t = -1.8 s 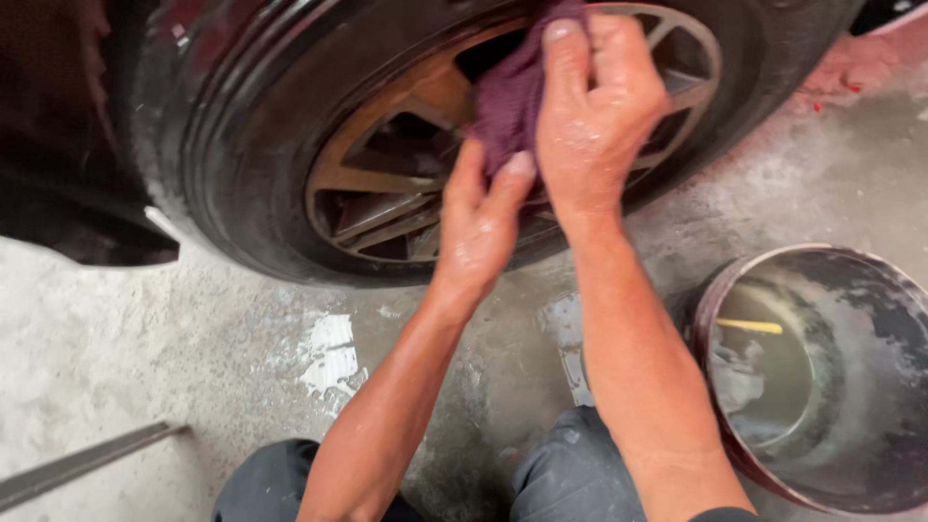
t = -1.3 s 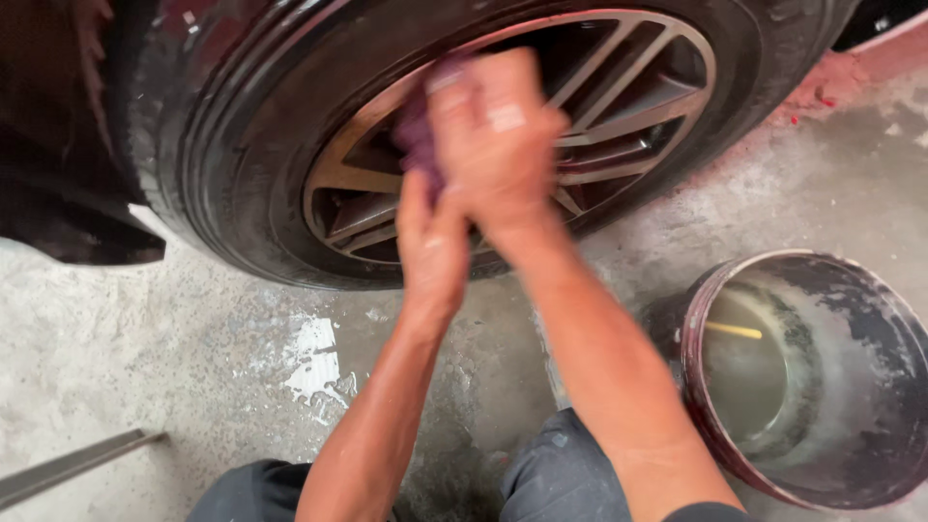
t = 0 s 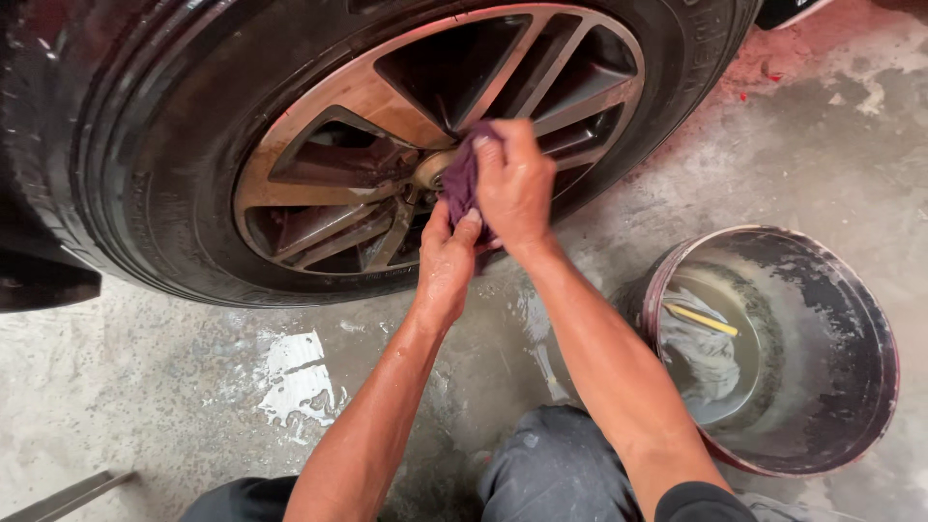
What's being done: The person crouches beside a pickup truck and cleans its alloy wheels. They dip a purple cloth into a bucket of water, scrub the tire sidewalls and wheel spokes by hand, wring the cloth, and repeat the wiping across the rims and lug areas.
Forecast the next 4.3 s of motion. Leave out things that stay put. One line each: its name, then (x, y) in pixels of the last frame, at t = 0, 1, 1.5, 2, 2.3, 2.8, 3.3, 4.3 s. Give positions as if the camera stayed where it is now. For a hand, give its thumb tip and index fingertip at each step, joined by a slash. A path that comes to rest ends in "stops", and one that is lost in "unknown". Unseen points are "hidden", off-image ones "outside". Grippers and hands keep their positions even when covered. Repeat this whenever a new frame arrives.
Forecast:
purple cloth: (463, 177) (468, 199) (457, 175) (392, 145) (420, 166) (380, 139) (395, 162) (411, 210)
left hand: (478, 206)/(479, 179) (482, 234)/(484, 210) (456, 222)/(454, 188) (415, 196)/(409, 160) (433, 206)/(425, 172) (404, 208)/(383, 170) (404, 195)/(397, 167) (404, 220)/(399, 200)
right hand: (485, 128)/(495, 121) (482, 163)/(499, 171) (479, 134)/(484, 122) (424, 118)/(414, 80) (430, 141)/(428, 77) (403, 134)/(400, 84) (421, 139)/(422, 128) (436, 180)/(440, 178)

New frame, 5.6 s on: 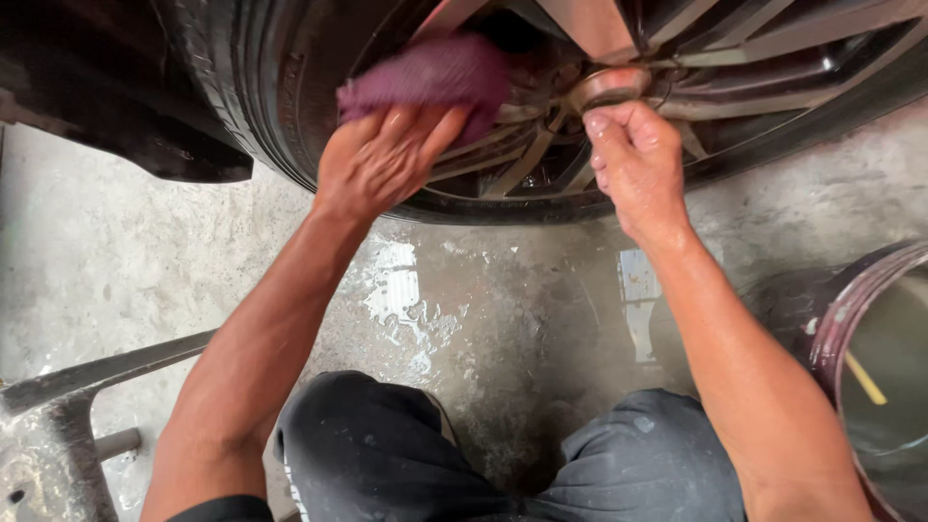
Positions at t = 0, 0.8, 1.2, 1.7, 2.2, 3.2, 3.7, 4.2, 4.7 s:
purple cloth: (428, 80) (411, 130) (403, 149) (390, 161) (381, 163) (496, 206) (593, 151) (565, 206) (636, 168)
small white stick-like piece: hidden hidden hidden hidden hidden hidden hidden (880, 237) (922, 342)
left hand: (432, 141)/(461, 101) (468, 167)/(483, 120) (418, 194)/(445, 165) (410, 214)/(434, 188) (421, 197)/(435, 165) (512, 243)/(517, 234) (606, 207)/(613, 194) (591, 256)/(591, 248) (618, 212)/(640, 198)
right hand: (593, 121)/(591, 130) (583, 120)/(582, 127) (602, 119)/(602, 127) (584, 127)/(585, 132) (575, 131)/(575, 135) (637, 119)/(634, 141) (696, 130)/(693, 153) (914, 167)/(889, 187) outside

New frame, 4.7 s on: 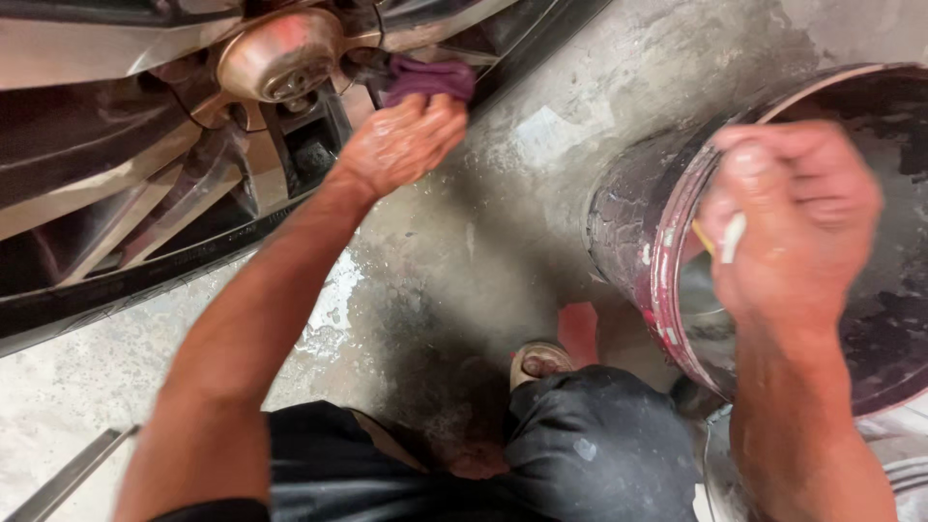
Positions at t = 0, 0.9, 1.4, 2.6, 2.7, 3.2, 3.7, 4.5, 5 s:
purple cloth: (429, 80) (496, 38) (394, 55) outside outside (422, 4) (373, 56) (460, 45) (483, 33)
small white stick-like piece: (732, 238) (655, 267) hidden hidden hidden hidden hidden hidden hidden
left hand: (433, 140)/(450, 115) (497, 103)/(502, 81) (429, 113)/(447, 86) outside outside outside (410, 119)/(432, 81) (500, 88)/(508, 47) (527, 71)/(545, 25)
right hand: (745, 157)/(741, 157) (649, 166)/(642, 160) (626, 177)/(621, 169) (620, 167)/(614, 159) (625, 163)/(619, 155) (618, 174)/(611, 165) (618, 178)/(615, 169) (622, 172)/(616, 166) (626, 182)/(620, 173)

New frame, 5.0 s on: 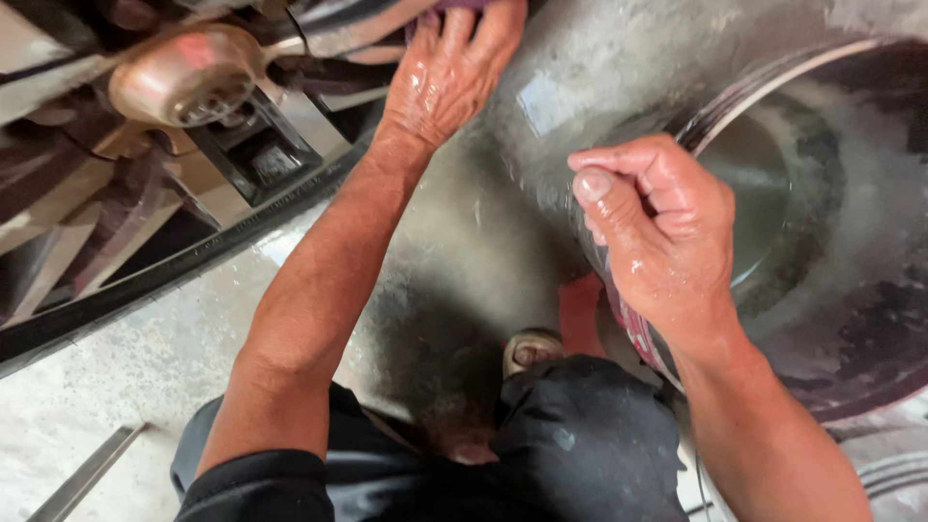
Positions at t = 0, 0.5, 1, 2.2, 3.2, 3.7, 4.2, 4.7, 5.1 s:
purple cloth: (442, 12) (462, 13) (324, 90) (374, 132) (398, 118) (359, 140) (407, 102) (423, 103) (442, 105)
left hand: (495, 49)/outside (476, 66)/(483, 29) (353, 155)/(367, 109) (388, 169)/(390, 125) (379, 132)/(371, 96) (378, 191)/(381, 164) (427, 114)/(423, 70) unknown
right hand: (587, 178)/(582, 168) (584, 175)/(580, 165) (577, 185)/(577, 176) (571, 173)/(573, 168) (560, 186)/(561, 176) (546, 194)/(550, 184) (556, 188)/(554, 177) (563, 188)/(563, 177) (550, 192)/(545, 156)

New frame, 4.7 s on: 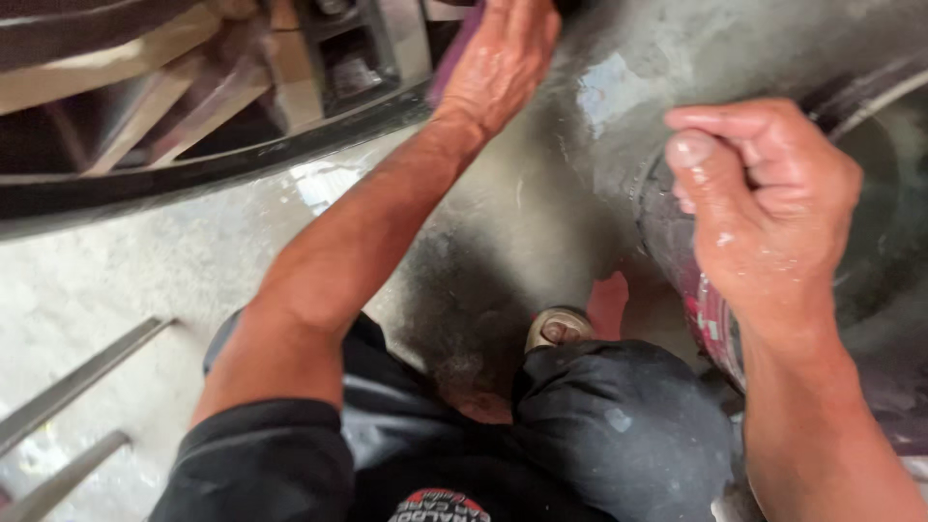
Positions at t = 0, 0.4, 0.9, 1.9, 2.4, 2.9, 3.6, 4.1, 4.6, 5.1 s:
purple cloth: (529, 31) (565, 26) (853, 140) (893, 162) outside outside (196, 62) (270, 25) outside (162, 101)
right hand: (683, 139)/(686, 126) (653, 148)/(657, 108) outside (907, 182)/(924, 142) (482, 231)/(455, 162) (512, 194)/(495, 174) (503, 205)/(488, 192) (526, 217)/(512, 201) (539, 216)/(524, 202) (542, 214)/(525, 202)

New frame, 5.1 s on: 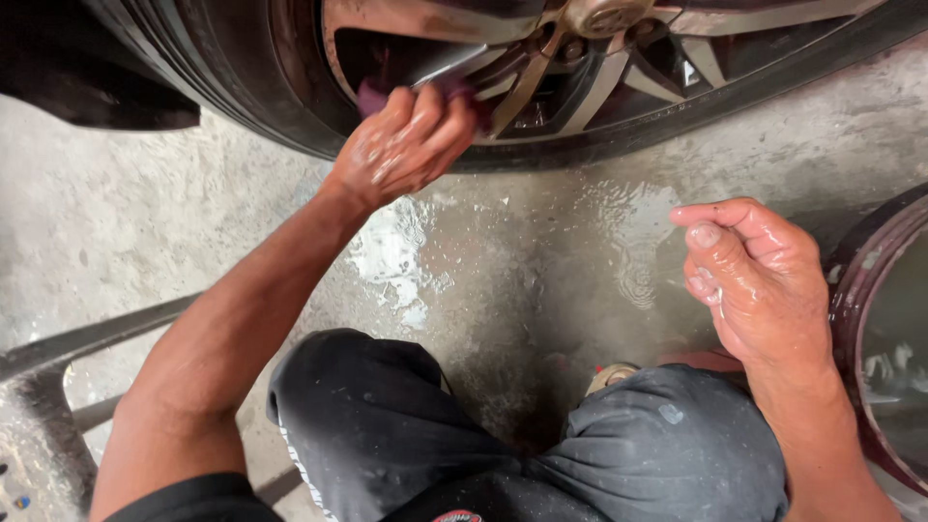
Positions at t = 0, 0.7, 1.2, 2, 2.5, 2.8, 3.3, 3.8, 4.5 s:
purple cloth: (413, 96) (459, 19) (345, 25) (521, 30) (546, 5) (553, 33) (636, 50) (557, 78) (532, 86)
small white stick-like piece: (716, 297) (710, 296) (714, 294) hidden hidden hidden hidden (741, 287) (716, 284)
left hand: (436, 126)/(456, 99) (450, 79)/(478, 35) (401, 58)/(430, 6) (550, 98)/(571, 51) (574, 61)/(604, 17) (603, 82)/(621, 45) (649, 101)/(667, 64) (561, 124)/(587, 91) (539, 122)/(553, 80)
right hand: (701, 232)/(683, 222) (696, 231)/(679, 220) (694, 225)/(678, 216) (700, 231)/(682, 219) (712, 231)/(693, 221) (704, 232)/(685, 223) (711, 228)/(693, 219) (731, 228)/(711, 219) (703, 222)/(684, 212)

